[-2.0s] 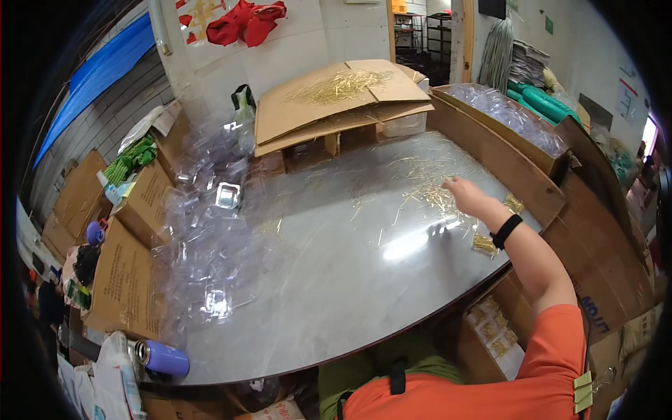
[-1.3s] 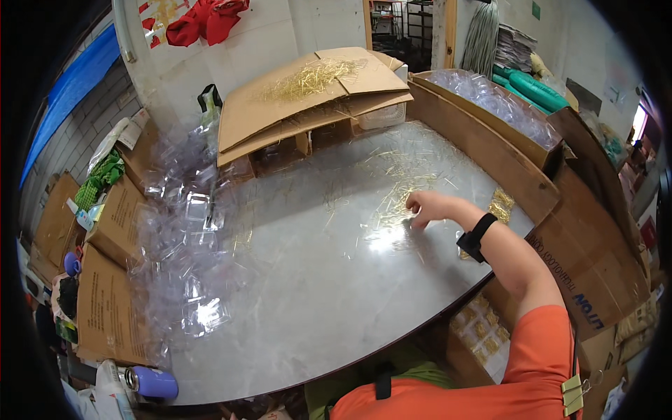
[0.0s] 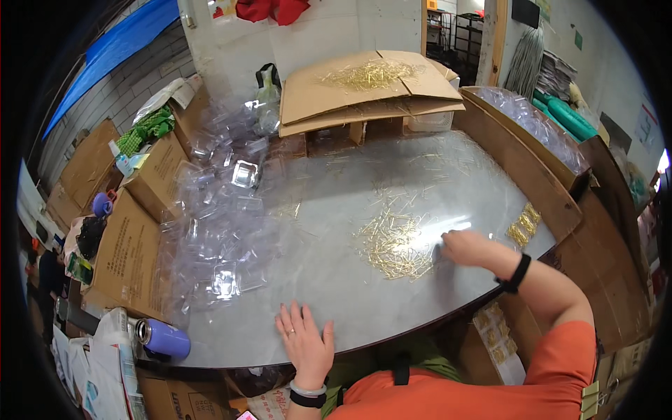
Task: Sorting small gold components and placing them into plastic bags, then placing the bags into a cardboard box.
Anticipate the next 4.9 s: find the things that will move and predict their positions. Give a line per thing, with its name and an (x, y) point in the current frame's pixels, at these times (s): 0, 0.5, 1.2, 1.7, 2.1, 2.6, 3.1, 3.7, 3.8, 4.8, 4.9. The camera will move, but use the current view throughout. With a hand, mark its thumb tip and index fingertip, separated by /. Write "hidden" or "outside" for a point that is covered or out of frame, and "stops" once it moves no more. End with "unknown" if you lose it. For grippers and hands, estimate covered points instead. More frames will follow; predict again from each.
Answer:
bunch of gold pins: (395, 250) (375, 255) (375, 260) (363, 277) (362, 288) (364, 298) (369, 300) (373, 303) (371, 303) (377, 305) (378, 304)
left hand: (329, 325)/(303, 306) (383, 321)/(364, 291) (395, 320)/(365, 288) (372, 319)/(362, 290) (373, 320)/(363, 293) (382, 329)/(353, 291) (377, 321)/(362, 293) (376, 322)/(365, 297) (375, 322)/(363, 297) (375, 323)/(361, 291) (376, 322)/(362, 290)
right hand: (441, 255)/(439, 236) (394, 259)/(387, 240) (422, 289)/(432, 255) (390, 302)/(376, 286) (385, 277)/(375, 268) (390, 308)/(386, 286) (359, 273)/(349, 261) (390, 283)/(388, 257) (392, 292)/(391, 262) (406, 314)/(415, 272) (395, 324)/(400, 279)

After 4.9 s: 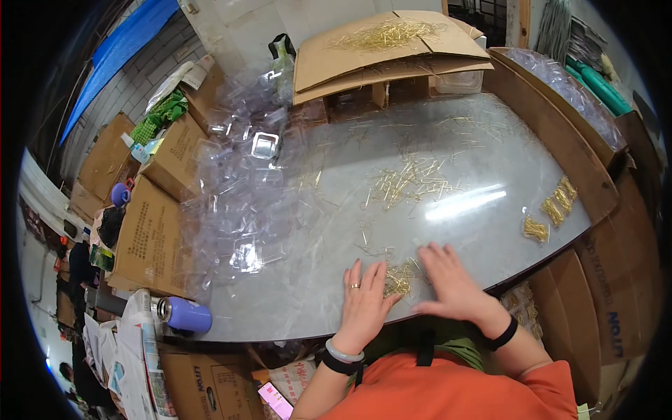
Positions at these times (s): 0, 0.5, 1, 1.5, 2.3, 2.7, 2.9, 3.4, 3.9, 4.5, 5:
bunch of gold pins: (398, 279) (392, 285) (387, 287) (392, 284) (377, 288) (385, 284) (387, 290) (393, 285) (394, 288) (393, 285) (392, 283)
left hand: (397, 298)/(382, 263) (389, 302)/(381, 267) (382, 304)/(364, 265) (396, 305)/(380, 264) (366, 319)/(357, 297) (376, 316)/(355, 283) (386, 310)/(361, 270) (388, 301)/(376, 264) (396, 305)/(384, 266) (398, 305)/(382, 265) (391, 296)/(379, 266)
right hand: (416, 301)/(424, 253) (396, 310)/(394, 258) (402, 300)/(393, 263) (414, 294)/(410, 257) (382, 322)/(397, 265) (400, 300)/(387, 269) (405, 302)/(387, 272) (410, 302)/(392, 271) (402, 305)/(386, 270) (421, 281)/(406, 252) (406, 292)/(394, 261)

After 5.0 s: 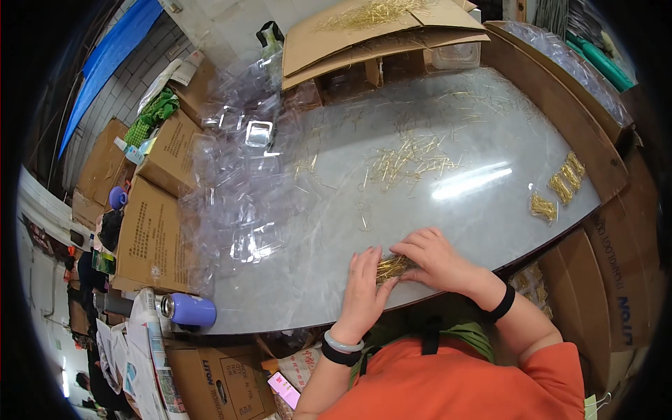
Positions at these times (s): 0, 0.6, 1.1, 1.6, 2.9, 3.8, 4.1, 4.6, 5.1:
bunch of gold pins: (393, 268) (378, 276) (380, 273) (382, 275) (396, 272) (404, 266) (399, 268) (398, 273) (392, 275)
left hand: (393, 281)/(379, 250) (392, 292)/(366, 248) (381, 300)/(369, 269) (375, 286)/(371, 263) (380, 289)/(377, 254) (407, 288)/(390, 251) (402, 285)/(380, 244) (393, 288)/(388, 255) (385, 288)/(374, 249)
right hand: (408, 276)/(394, 245) (393, 284)/(383, 257) (400, 279)/(389, 261) (396, 292)/(387, 261) (438, 321)/(432, 315) (447, 270)/(440, 264) (414, 249)/(401, 238) (403, 281)/(393, 244) (405, 277)/(393, 257)

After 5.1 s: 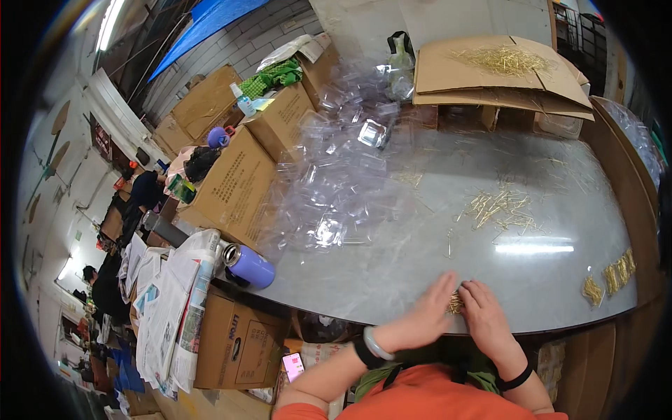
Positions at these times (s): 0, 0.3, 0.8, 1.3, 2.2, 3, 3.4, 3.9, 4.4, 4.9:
bunch of gold pins: (456, 303) (458, 293) (458, 293) (458, 293) (456, 304) (427, 350) (447, 305) (466, 305) stops
clear plastic blister pack: hidden hidden (375, 230) (381, 235) (428, 354) (428, 351) (447, 305) (468, 305) stops
left hand: (444, 313)/(451, 275) (377, 193)/(370, 180) (386, 223)/(387, 212) (383, 228)/(378, 221) (412, 349)/(422, 347) (418, 339)/(430, 329) (436, 306)/(441, 283) (459, 322)/(461, 285) (456, 321)/(457, 287) (456, 320)/(461, 291)
right hand: (464, 310)/(463, 288) (468, 303)/(469, 283) (470, 302)/(473, 282) (471, 301)/(474, 282) (468, 312)/(466, 293) (442, 356)/(435, 339) (459, 312)/(461, 293) (474, 323)/(485, 290) (480, 304)/(479, 294) (477, 311)/(483, 299)

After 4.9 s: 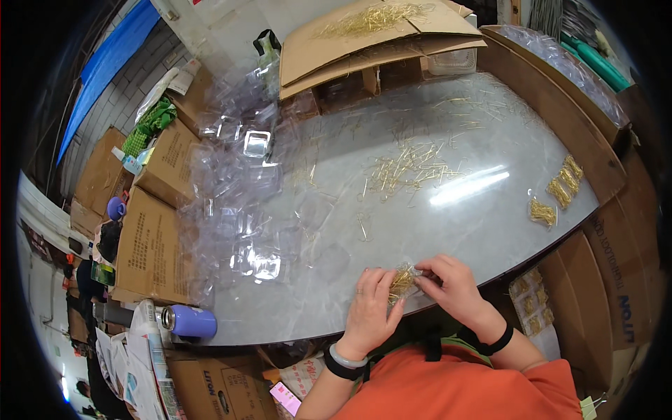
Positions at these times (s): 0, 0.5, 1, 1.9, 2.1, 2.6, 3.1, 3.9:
left hand: (401, 300)/(392, 271) (401, 300)/(391, 271) (396, 299)/(388, 270) (418, 295)/(393, 266) (419, 297)/(396, 269) (416, 304)/(395, 270) stops
right hand: (419, 283)/(419, 269) (413, 289)/(412, 264) (401, 304)/(402, 265) (422, 299)/(425, 293) (437, 271)/(440, 267) (428, 272)/(424, 267) (426, 276)/(422, 268) (427, 285)/(422, 277)

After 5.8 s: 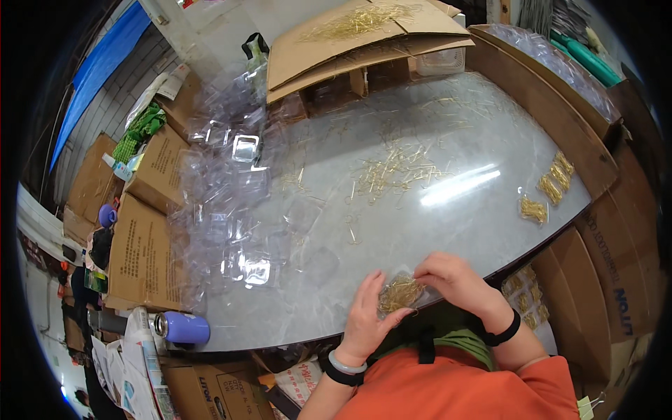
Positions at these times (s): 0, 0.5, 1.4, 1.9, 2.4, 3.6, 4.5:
right hand: (422, 280)/(420, 275) (420, 282)/(416, 275) (424, 279)/(422, 268) (426, 281)/(427, 272) (425, 309)/(429, 299) (429, 281)/(431, 276) (427, 279)/(428, 278)

